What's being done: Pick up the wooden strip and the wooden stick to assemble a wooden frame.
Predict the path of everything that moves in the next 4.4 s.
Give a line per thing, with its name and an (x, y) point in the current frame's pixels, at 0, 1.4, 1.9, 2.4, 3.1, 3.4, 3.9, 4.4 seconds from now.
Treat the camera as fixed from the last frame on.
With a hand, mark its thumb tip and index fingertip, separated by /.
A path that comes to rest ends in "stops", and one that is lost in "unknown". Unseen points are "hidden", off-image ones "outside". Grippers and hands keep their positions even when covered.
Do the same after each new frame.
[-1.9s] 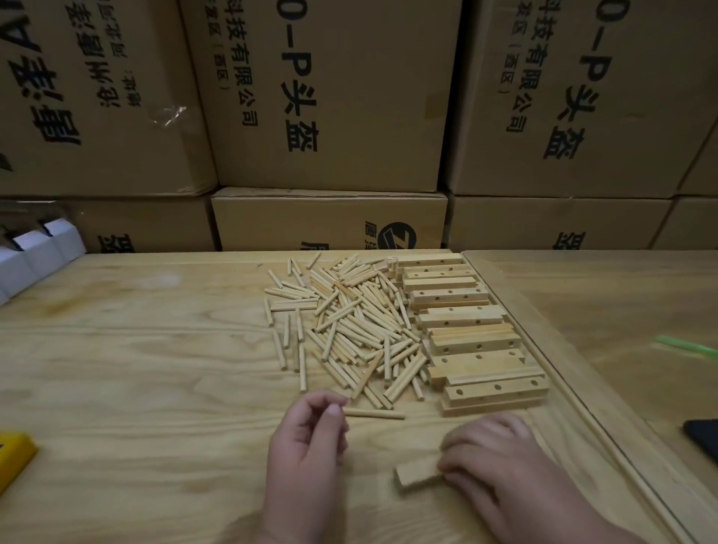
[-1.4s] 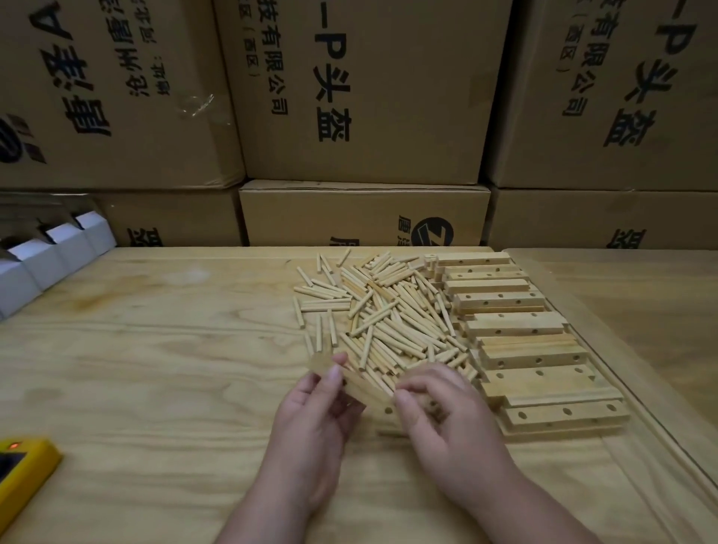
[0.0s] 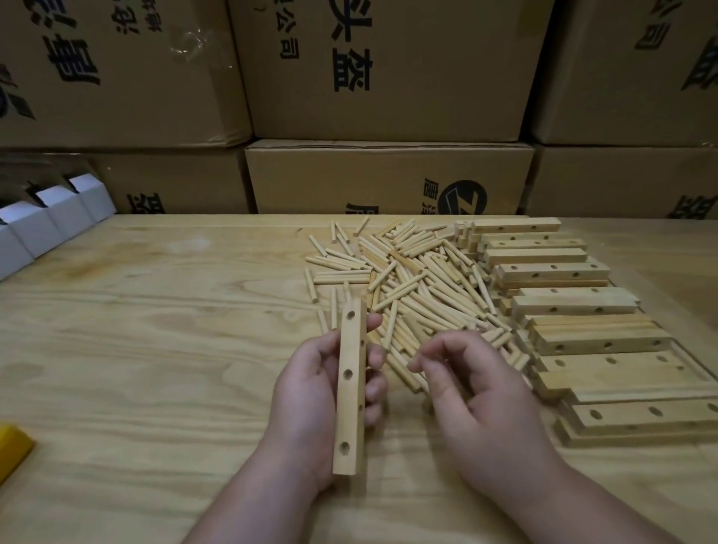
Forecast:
wooden strip with holes: (350, 387) (358, 432) (364, 435) (365, 443) (377, 347) (380, 311) (378, 331) (338, 374)
round wooden stick: hidden (434, 370) (433, 371) (435, 375) (439, 387) (431, 370) (409, 397) (398, 415)
left hand: (351, 335)/(392, 321) (384, 338)/(396, 357) (385, 336)/(396, 355) (396, 338)/(394, 369) (390, 358)/(397, 322) (365, 330)/(382, 346) (359, 324)/(391, 358) (322, 314)/(357, 319)
right hand: (425, 367)/(418, 358) (414, 376)/(411, 363) (415, 374)/(413, 370) (411, 376)/(415, 375) (436, 345)/(431, 347) (410, 378)/(406, 373) (398, 399)/(387, 399) (441, 356)/(425, 366)

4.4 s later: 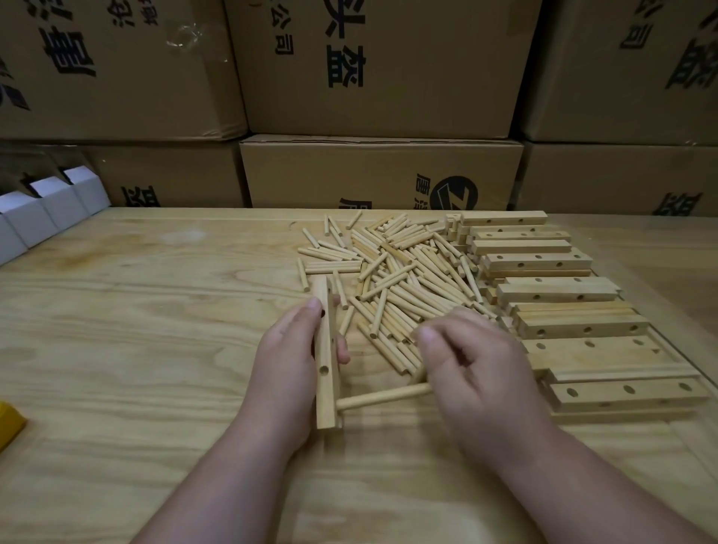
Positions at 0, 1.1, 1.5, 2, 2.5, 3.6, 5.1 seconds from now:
wooden strip with holes: (325, 353) (338, 368) (341, 383) (339, 385) (347, 392) (333, 329) (342, 332)
round wooden stick: (385, 396) (394, 435) (392, 455) (389, 462) (398, 466) (385, 374) (396, 389)
round wooden stick: hidden (389, 320) (392, 315) (404, 326) (407, 327) (379, 259) (393, 270)
left hand: (311, 296)/(345, 301) (326, 301)/(361, 321) (337, 303)/(375, 324) (341, 303)/(371, 332) (340, 297)/(367, 342) (321, 296)/(357, 321) (332, 301)/(366, 314)
right hand: (423, 333)/(409, 344) (428, 337)/(414, 321) (433, 329)/(413, 313) (418, 335)/(408, 317) (415, 329)/(405, 321) (436, 307)/(433, 305) (411, 344)/(395, 324)

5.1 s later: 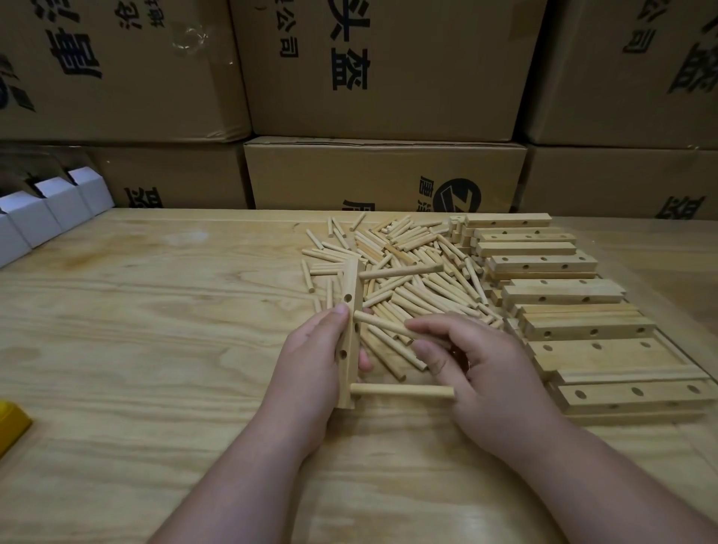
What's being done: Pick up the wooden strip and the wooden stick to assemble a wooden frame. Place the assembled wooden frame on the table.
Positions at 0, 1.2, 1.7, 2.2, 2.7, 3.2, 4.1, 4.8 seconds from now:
wooden strip with holes: (349, 333) (347, 336) (350, 338) (350, 327) (323, 297) (275, 225) (272, 234) (280, 232)
round wooden stick: (403, 390) (399, 392) (398, 396) (405, 385) (397, 265) (334, 195) (303, 208) (303, 207)
round wooden stick: (401, 271) (398, 279) (403, 285) (401, 268) (284, 230) (241, 177) (244, 211) (250, 206)
round wooden stick: (398, 328) (398, 330) (399, 335) (401, 323) (341, 249) (292, 189) (275, 211) (277, 206)
left hand: (338, 302)/(373, 315) (338, 299)/(372, 317) (340, 301)/(373, 319) (336, 297)/(366, 299) (323, 287)/(322, 278) (294, 296)/(290, 276) (311, 302)/(315, 303) (322, 315)/(329, 309)
right hand: (419, 345)/(403, 325) (433, 332)/(424, 321) (432, 338)/(425, 344) (448, 320)/(429, 333) (389, 325)/(396, 300) (324, 236)/(327, 227) (304, 230)/(308, 232) (312, 208)/(324, 200)

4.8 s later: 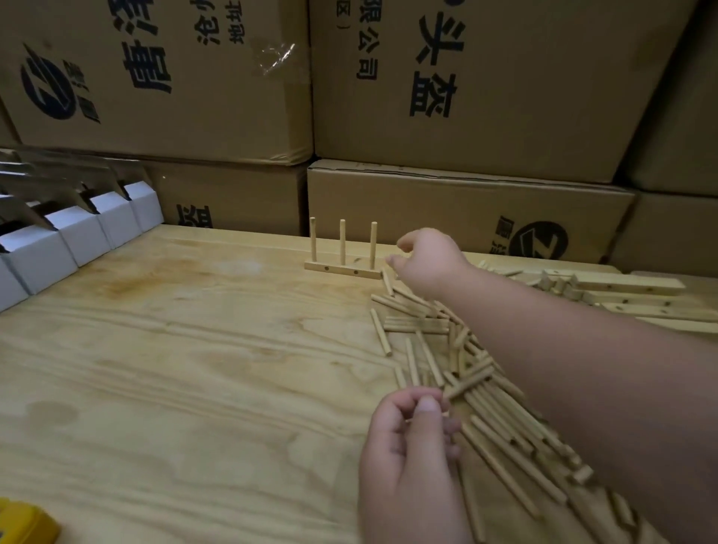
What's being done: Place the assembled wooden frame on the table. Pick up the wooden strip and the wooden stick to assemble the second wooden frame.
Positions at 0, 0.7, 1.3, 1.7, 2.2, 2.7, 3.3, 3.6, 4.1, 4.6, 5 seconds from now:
wooden strip with holes: hidden hidden outside outside outside (513, 507) (538, 522) (542, 535) outside outside outside
round wooden stick: hidden hidden hidden hidden hidden hidden hidden hidden (628, 450) (638, 483) (649, 496)
left hand: (418, 402)/(436, 402) (514, 463)/(535, 474) (582, 514)/(592, 479) (609, 535)/(618, 506) outside (449, 407)/(498, 406) (485, 420)/(521, 421) (470, 409)/(532, 425) (504, 429)/(507, 412) (531, 432)/(573, 470) (559, 449)/(604, 496)
right hand: (390, 251)/(399, 240) outside outside outside outside (564, 535)/(548, 487) (587, 515)/(588, 524) (566, 527)/(567, 517) (671, 488)/(680, 494) (664, 507)/(657, 489) (675, 506)/(657, 493)

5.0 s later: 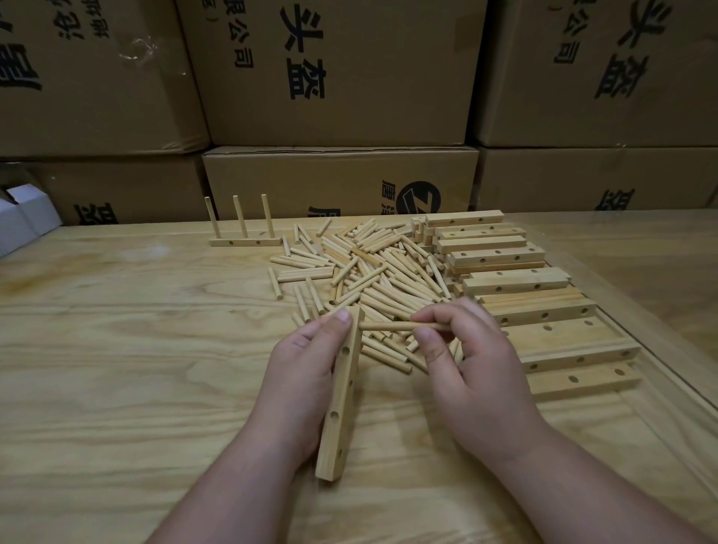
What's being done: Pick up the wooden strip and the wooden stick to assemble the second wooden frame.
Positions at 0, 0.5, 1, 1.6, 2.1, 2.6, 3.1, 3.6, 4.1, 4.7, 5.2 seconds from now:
wooden strip with holes: (341, 394) (345, 408) (344, 411) (334, 353) (320, 348) (331, 349) (337, 353) (341, 355) (318, 344) (300, 330) (295, 329)
round wooden stick: (406, 326) (399, 338) (402, 343) (375, 279) (341, 265) (373, 277) (394, 294) (400, 296) (342, 266) (324, 257) (315, 256)
round wooden stick: hidden hidden hidden hidden (389, 376) (378, 345) (389, 346) (393, 349) (350, 310) (338, 305) (331, 301)
round wooden stick: hidden hidden hidden hidden hidden hidden hidden hidden (379, 349) (379, 331) (357, 361)
left hand: (353, 310)/(374, 330) (342, 301)/(373, 342) (347, 303)/(375, 344) (318, 301)/(354, 318) (298, 298)/(338, 310) (313, 294)/(351, 309) (330, 297)/(361, 312) (330, 305)/(366, 310) (303, 304)/(342, 304) (280, 292)/(315, 283) (270, 290)/(304, 280)
right hand: (419, 328)/(410, 324) (406, 340)/(400, 331) (409, 341)/(403, 341) (432, 318)/(423, 293) (388, 376)/(397, 373) (391, 353)/(387, 347) (397, 349)/(388, 338) (394, 343)/(389, 346) (391, 373)/(388, 348) (414, 343)/(406, 337) (399, 360)/(384, 353)

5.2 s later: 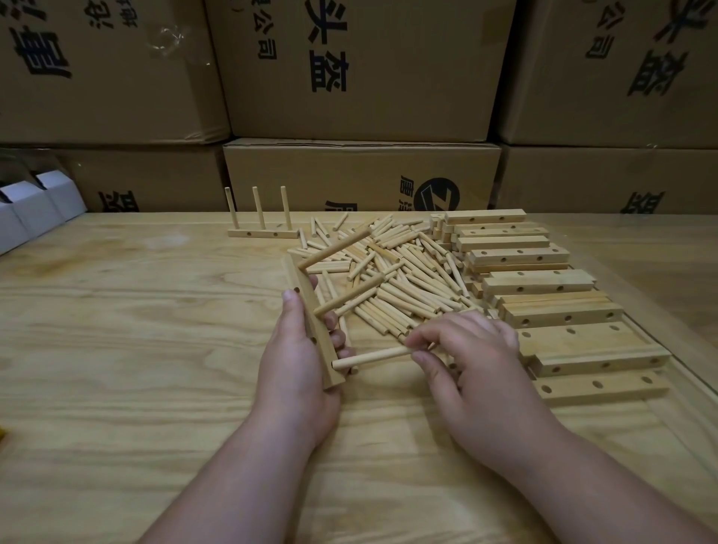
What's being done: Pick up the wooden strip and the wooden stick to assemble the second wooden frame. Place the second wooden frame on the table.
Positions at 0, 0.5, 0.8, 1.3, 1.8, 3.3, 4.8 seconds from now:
wooden strip with holes: (313, 321) (320, 320) (324, 320) (345, 310) (344, 307) (297, 237) (256, 268)
round wooden stick: (335, 248) (358, 255) (363, 255) (373, 243) (381, 241) (261, 192) (221, 241)
round wooden stick: (350, 294) (366, 305) (372, 305) (390, 288) (393, 291) (303, 200) (253, 242)
round wooden stick: (376, 356) (378, 361) (382, 361) (411, 338) (409, 346) (340, 202) (287, 239)
left hand: (290, 281)/(323, 272) (300, 278)/(335, 269) (313, 304)/(342, 277) (348, 305)/(356, 283) (350, 305)/(361, 281) (337, 294)/(357, 290) unknown
right hand: (418, 356)/(403, 348) (406, 356)/(396, 350) (410, 351)/(402, 359) (430, 343)/(425, 319) (428, 346)/(426, 332) (315, 226)/(314, 220) unknown

